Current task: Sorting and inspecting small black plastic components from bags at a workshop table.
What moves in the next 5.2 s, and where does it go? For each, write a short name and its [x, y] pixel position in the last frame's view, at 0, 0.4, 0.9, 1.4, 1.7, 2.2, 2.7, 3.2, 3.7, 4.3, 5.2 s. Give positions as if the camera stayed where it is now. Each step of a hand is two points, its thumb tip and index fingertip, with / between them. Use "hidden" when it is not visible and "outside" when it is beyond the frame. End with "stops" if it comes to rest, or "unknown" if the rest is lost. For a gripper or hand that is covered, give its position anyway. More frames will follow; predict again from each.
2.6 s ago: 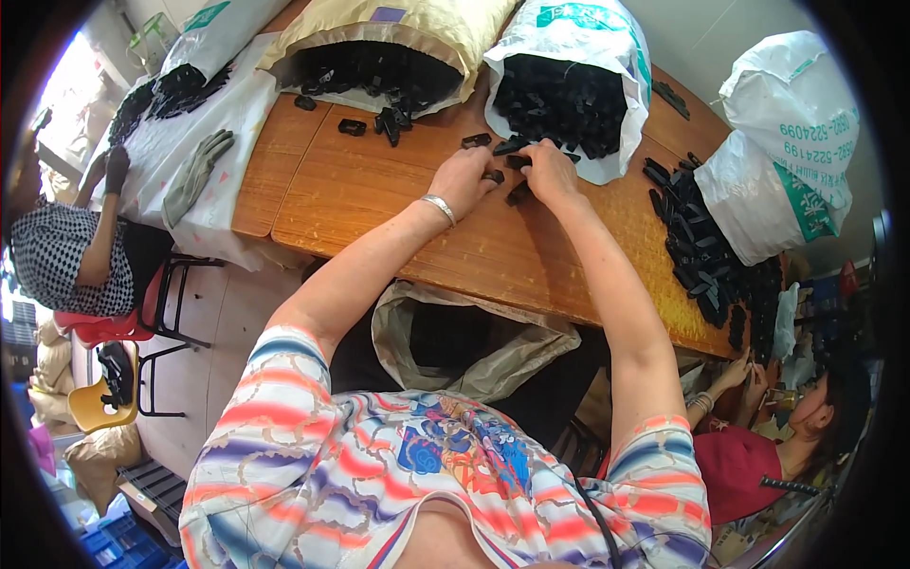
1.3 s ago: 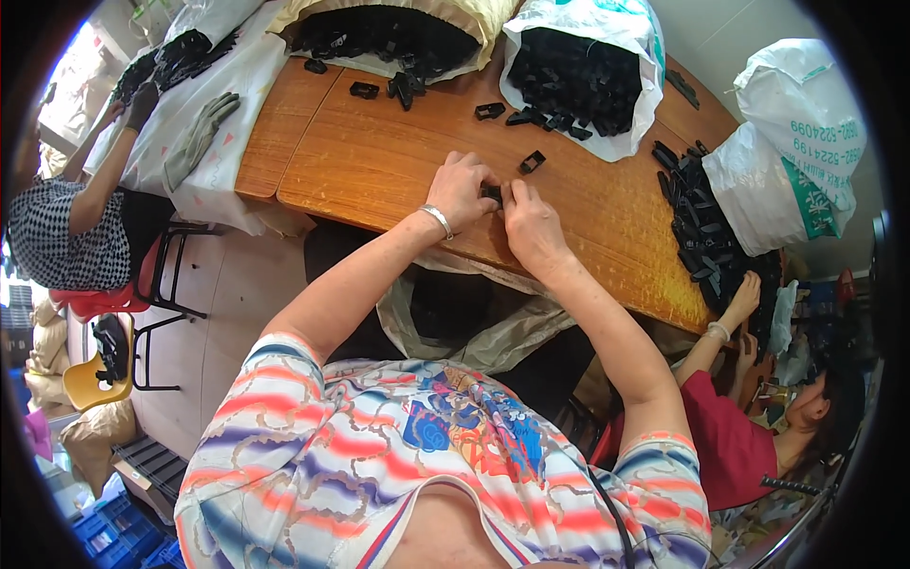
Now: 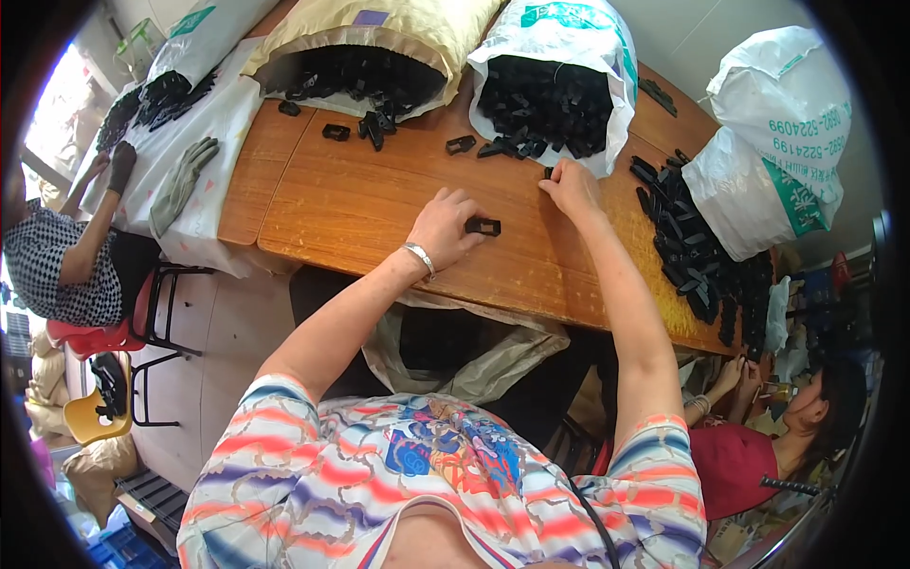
black plastic buckle frame: [483, 226] [484, 227] [477, 221] [476, 220] [477, 297] hidden hidden hidden hidden hidden hidden
black plastic insert: [549, 172] [521, 210] [491, 217] [484, 220] hidden hidden hidden hidden hidden hidden hidden
black plastic buckle frame: [459, 144] [459, 144] [459, 144] [459, 144] [459, 144] [457, 169] [478, 207] [477, 212] [474, 211] hidden hidden
black plastic insert: hidden hidden hidden hidden hidden hidden [497, 156] [500, 202] [484, 211] hidden hidden
left hand: [477, 236]/[481, 218] [476, 233]/[479, 212] [474, 231]/[474, 213] [476, 227]/[475, 210] [457, 192]/[466, 179] [466, 184]/[453, 153] [460, 199]/[474, 189] [465, 217]/[467, 201] [469, 216]/[470, 200] [385, 137]/[381, 111] [444, 192]/[445, 172]
right hand: [542, 182]/[559, 182] [533, 195]/[537, 193] [497, 227]/[493, 213] [493, 233]/[490, 209] [484, 307]/[484, 285] [506, 201]/[500, 191] [499, 164]/[500, 150] [503, 212]/[502, 195] [489, 220]/[481, 200] [467, 349]/[462, 326] [513, 155]/[518, 143]

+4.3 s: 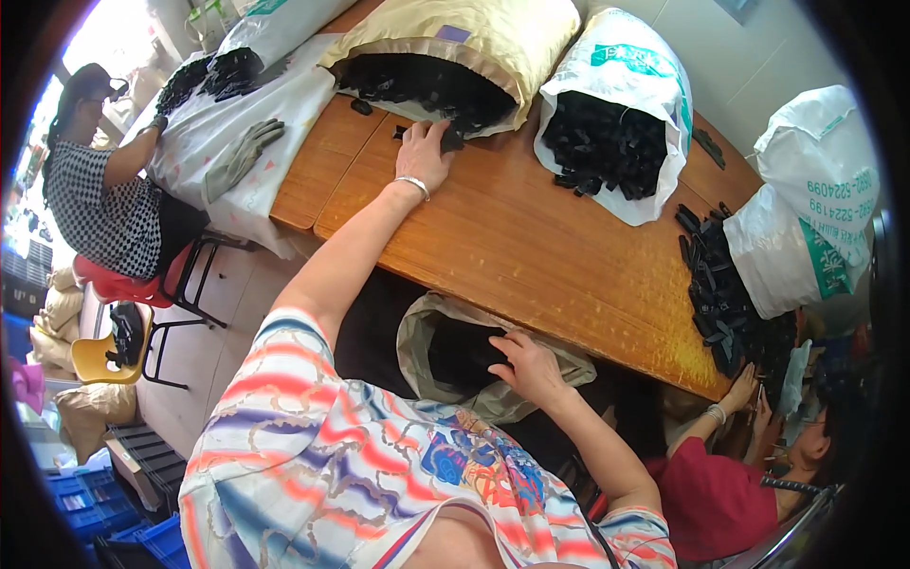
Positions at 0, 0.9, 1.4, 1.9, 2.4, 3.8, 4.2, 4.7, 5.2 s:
black plastic buckle frame: hidden [502, 203] [511, 231] [524, 226] [518, 249] hidden hidden hidden hidden
black plastic insert: hidden [564, 180] [548, 237] [560, 261] [531, 251] hidden hidden hidden hidden
black plastic buckle frame: hidden [520, 197] [522, 198] [522, 198] [522, 198] [533, 251] stops
black plastic buckle frame: hidden [559, 214] [559, 214] [559, 214] [559, 214] [558, 210] [550, 216] [526, 221] [539, 224]
black plastic buckle frame: hidden [563, 200] [563, 200] [563, 200] [563, 200] [559, 202] [560, 220] [575, 224] [555, 203]
left hand: [448, 150]/[447, 125] [498, 212]/[501, 193] [511, 250]/[505, 230] [511, 219]/[525, 210] [510, 259]/[509, 239] [527, 233]/[530, 229] [543, 224]/[553, 205] [529, 221]/[535, 208] [529, 222]/[530, 202]
right hand: [496, 366]/[495, 343] [566, 187]/[572, 175] [547, 243]/[553, 229] [557, 265]/[567, 252] [525, 258]/[532, 244] [565, 201]/[557, 197] [567, 221]/[561, 218] [580, 231]/[584, 229] [582, 200]/[576, 193]

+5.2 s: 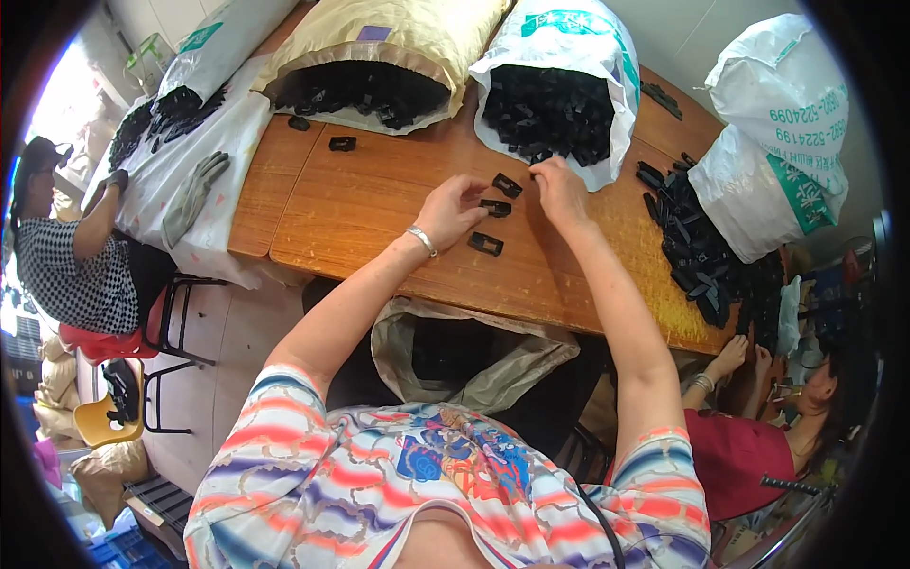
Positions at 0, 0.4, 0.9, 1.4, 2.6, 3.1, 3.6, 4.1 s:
black plastic buckle frame: [485, 243] [493, 240] [497, 239] [514, 250] [484, 329] hidden hidden hidden
black plastic insert: hidden [536, 174] [532, 235] [545, 244] hidden hidden hidden hidden
black plastic insert: hidden hidden hidden hidden hidden hidden [528, 185] [503, 216]
left hand: [485, 208]/[483, 187] [481, 243]/[480, 218] [497, 254]/[489, 231] [509, 273]/[508, 261] [481, 215]/[481, 191] [486, 222]/[484, 208] stops
right hand: [538, 175]/[531, 169] [543, 173]/[544, 167] [531, 243]/[542, 234] [541, 251]/[552, 241] [494, 335]/[494, 318] [548, 183]/[554, 171] [527, 194]/[531, 181] [511, 223]/[507, 207]

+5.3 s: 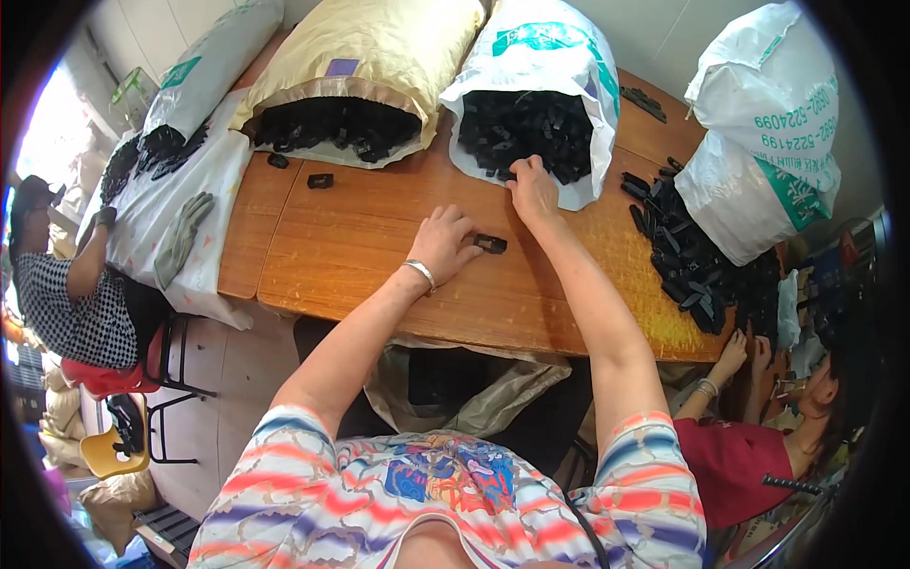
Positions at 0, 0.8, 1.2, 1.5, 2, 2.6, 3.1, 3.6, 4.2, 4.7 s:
black plastic insert: [508, 175] [492, 234] [498, 233] [492, 243] [485, 236] hidden hidden hidden hidden hidden
bunch of black plastic parts: hidden hidden hidden hidden hidden hidden hidden [391, 169] [403, 205] [403, 205]
left hand: [474, 249]/[475, 232] [473, 245]/[471, 227] [476, 242]/[475, 224] [474, 248]/[477, 232] [475, 238]/[476, 222] [361, 163]/[346, 132] [407, 101]/[385, 80] [403, 149]/[393, 134] [395, 128]/[390, 126] [426, 111]/[420, 98]
right hand: [510, 181]/[514, 169] [494, 240]/[495, 228] [499, 239]/[499, 229] [496, 250]/[494, 239] [491, 245]/[488, 235] [449, 394]/[445, 374] [450, 389]/[446, 372] [441, 399]/[436, 383] [440, 411]/[435, 397] [439, 414]/[432, 401]

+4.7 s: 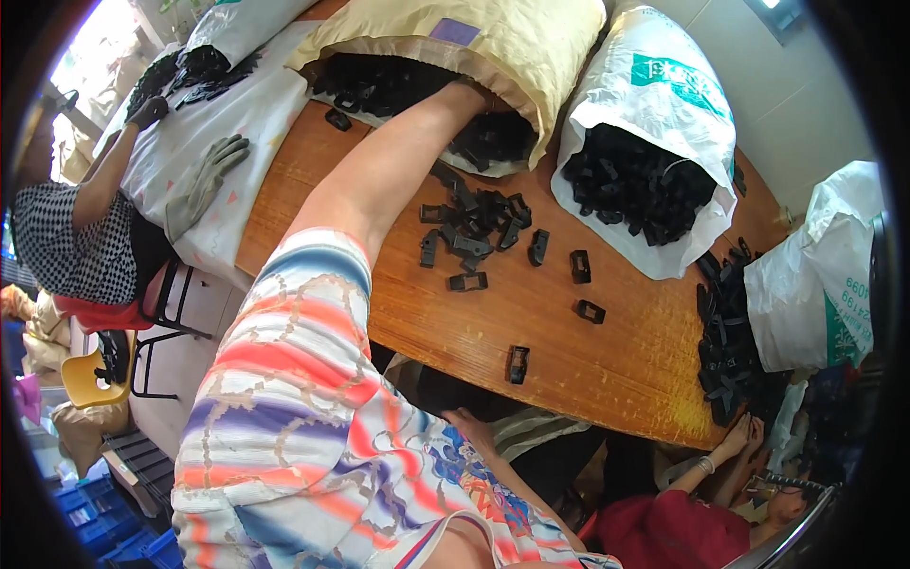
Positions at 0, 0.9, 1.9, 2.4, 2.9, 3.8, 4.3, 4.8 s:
bunch of black plastic parts: [479, 219] [459, 204] [488, 223] stops
black plastic buckle frame: [518, 364] [518, 364] [552, 325] [552, 322] [552, 321] [551, 318] [542, 317] hidden
black plastic insert: hidden hidden hidden hidden [600, 204] [588, 310] [547, 317] hidden
left hand: [529, 113]/[522, 93] [454, 157]/[460, 121] [531, 323]/[552, 296] [534, 322]/[542, 305] unknown
right hand: [443, 428]/[439, 413] [455, 440]/[447, 432] [559, 339]/[559, 338] [616, 280]/[612, 273] [606, 213]/[603, 206] [584, 319]/[597, 304] [550, 329]/[554, 309] [480, 428]/[485, 411]

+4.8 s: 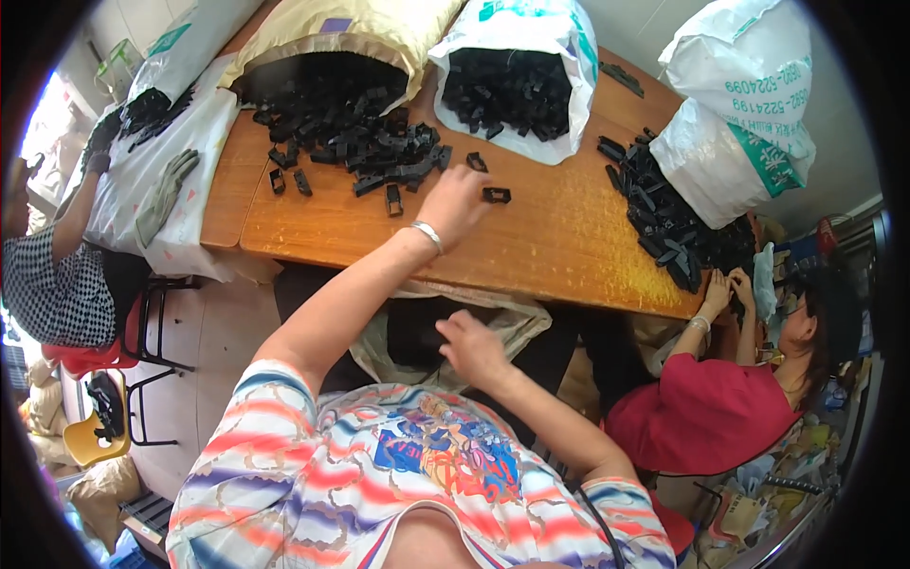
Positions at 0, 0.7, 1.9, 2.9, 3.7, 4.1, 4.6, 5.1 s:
black plastic buckle frame: [496, 195] [480, 231] [482, 231] [435, 324] hidden hidden hidden hidden
black plastic insert: hidden [489, 132] [525, 212] hidden hidden hidden hidden hidden
black plastic buckle frame: [394, 199] [394, 199] [394, 199] hidden [459, 235] [463, 235] [479, 235] [477, 232]
black plastic insert: hidden hidden hidden hidden hidden hidden [532, 173] [547, 208]
left hand: [478, 201]/[485, 183] [463, 234]/[478, 219] [469, 237]/[471, 218] [402, 214]/[399, 195] [440, 237]/[448, 234] [443, 238]/[455, 230] [461, 240]/[472, 222] [456, 238]/[471, 218]
right hand: [444, 347]/[441, 327] [498, 134]/[488, 127] [522, 219]/[521, 206] [439, 336]/[441, 318] [465, 121]/[449, 102] [504, 163]/[490, 141] [528, 182]/[534, 172] [542, 213]/[549, 204]

